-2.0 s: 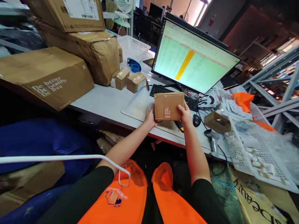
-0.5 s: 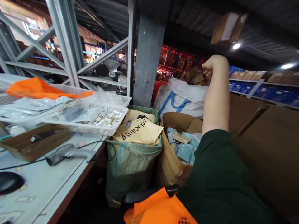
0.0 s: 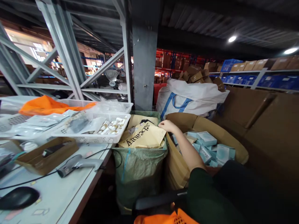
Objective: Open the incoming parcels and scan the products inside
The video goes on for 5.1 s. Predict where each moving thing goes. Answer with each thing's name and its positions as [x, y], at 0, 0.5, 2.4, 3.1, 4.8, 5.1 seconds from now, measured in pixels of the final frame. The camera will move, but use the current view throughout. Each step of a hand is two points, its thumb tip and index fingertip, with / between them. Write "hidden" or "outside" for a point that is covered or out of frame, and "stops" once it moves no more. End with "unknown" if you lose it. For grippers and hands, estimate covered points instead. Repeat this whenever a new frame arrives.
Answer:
grey handheld barcode scanner: [77, 165] [77, 165] [77, 165] [83, 180] outside [41, 217]
right hand: [156, 126]/[157, 127] outside unknown

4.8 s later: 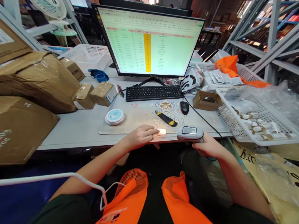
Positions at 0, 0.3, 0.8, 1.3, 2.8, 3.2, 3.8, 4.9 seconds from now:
small white bottle with gold cap: [159, 132] [155, 128] [164, 129] [253, 110] hidden hidden hidden hidden
round white jar with blue label: [114, 115] [114, 115] [114, 115] [119, 115] [145, 127] stops
round white jar with blue label: [114, 121] [114, 121] [114, 121] [114, 121] [114, 121] [114, 121] [116, 118] [137, 125]
grey handheld barcode scanner: [191, 134] [190, 125] [187, 119] [187, 119] [177, 143] [177, 141] [180, 143] [180, 144]
left hand: [152, 137]/[151, 141] [149, 133]/[150, 136] [160, 132]/[158, 130] [124, 118]/[115, 109] [149, 130]/[141, 119] [149, 130]/[144, 119] [108, 111]/[119, 111] [138, 123]/[135, 122]
right hand: [193, 145]/[187, 138] [191, 135]/[189, 129] [176, 129]/[176, 120] [242, 116]/[250, 115] [170, 150]/[170, 142] [171, 149]/[171, 141] [172, 152]/[173, 145] [174, 151]/[175, 141]

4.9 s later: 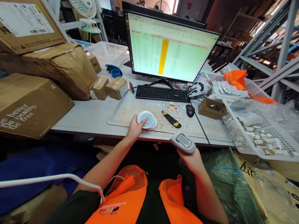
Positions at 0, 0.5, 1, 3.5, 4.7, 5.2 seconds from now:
round white jar with blue label: [153, 124] [153, 125] [129, 122] hidden hidden hidden
round white jar with blue label: [145, 119] [151, 120] [125, 125] hidden hidden hidden
grey handheld barcode scanner: [183, 143] [207, 124] [208, 128] stops
small labelled cardboard parcel: hidden hidden hidden outside [130, 127] [91, 110]
'Be better' printed cardboard parcel: [30, 105] [30, 105] [30, 105] [30, 105] [17, 109] outside
left hand: [146, 118]/[143, 117] [152, 123]/[147, 112] [128, 127]/[123, 118] outside [35, 125]/outside outside
right hand: [177, 148]/[178, 140] [207, 124]/[210, 125] [173, 101]/[176, 97] [84, 200]/[77, 174] [132, 131]/[152, 116] [93, 112]/[113, 102]

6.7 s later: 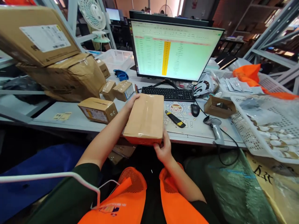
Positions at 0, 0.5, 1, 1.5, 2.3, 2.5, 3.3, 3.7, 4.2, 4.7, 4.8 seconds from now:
grey handheld barcode scanner: [215, 128] [215, 128] [213, 137] [198, 134] [217, 123] stops
yellow and black utility knife: [175, 119] [175, 119] [175, 119] [175, 119] [175, 119] [175, 119] [184, 133] [178, 129] [197, 117] [171, 107] [167, 101]
'Be better' printed cardboard parcel: [145, 118] [148, 118] [143, 114] [141, 112] [130, 108] [135, 108] [153, 104] [154, 106] [152, 109] [132, 107] [134, 109]
left hand: [139, 93]/[142, 96] [146, 143]/[139, 124] [134, 127]/[124, 115] [139, 131]/[130, 116] [104, 121]/[109, 111] unknown
right hand: [155, 144]/[164, 129] [183, 140]/[184, 133] [201, 139]/[201, 136] [191, 140]/[193, 134] [178, 101]/[181, 96] [176, 98]/[180, 96] [186, 138]/[183, 128] [179, 134]/[176, 126] [195, 121]/[194, 114] [172, 105]/[168, 108] [169, 97]/[162, 101]

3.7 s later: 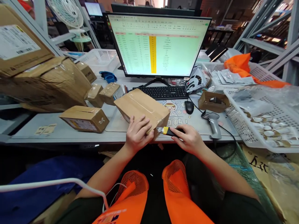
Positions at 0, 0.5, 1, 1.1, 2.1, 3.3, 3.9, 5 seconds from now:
yellow and black utility knife: [171, 132] [191, 116] [163, 108] [158, 102] [168, 137] [191, 116] [169, 125] hidden
'Be better' printed cardboard parcel: [142, 111] [142, 115] [119, 115] [122, 115] [144, 113] [156, 124] [151, 123] [155, 128]
left hand: [151, 129]/[152, 127] [142, 133]/[144, 130] [120, 135]/[110, 130] [113, 132]/[108, 127] [144, 130]/[147, 128] [143, 139]/[135, 128] [150, 143]/[151, 135] [163, 118]/[172, 105]
right hand: [174, 136]/[170, 128] [189, 120]/[187, 113] [164, 105]/[161, 109] [160, 98]/[154, 102] [169, 141]/[168, 132] [187, 121]/[183, 112] [170, 127]/[166, 122] [175, 116]/[177, 107]

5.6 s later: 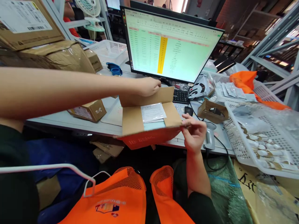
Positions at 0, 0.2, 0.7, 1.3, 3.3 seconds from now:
'Be better' printed cardboard parcel: [150, 121] [152, 126] [148, 125] [147, 121] [144, 137]
left hand: [157, 84]/[154, 87] [155, 92]/[154, 96] [143, 141]/[146, 139] [115, 124]/[116, 128] [129, 175]/[140, 142]
right hand: [184, 127]/[190, 118] [187, 151]/[183, 150] [160, 127]/[170, 117] [188, 118]/[189, 106] [185, 124]/[181, 125]

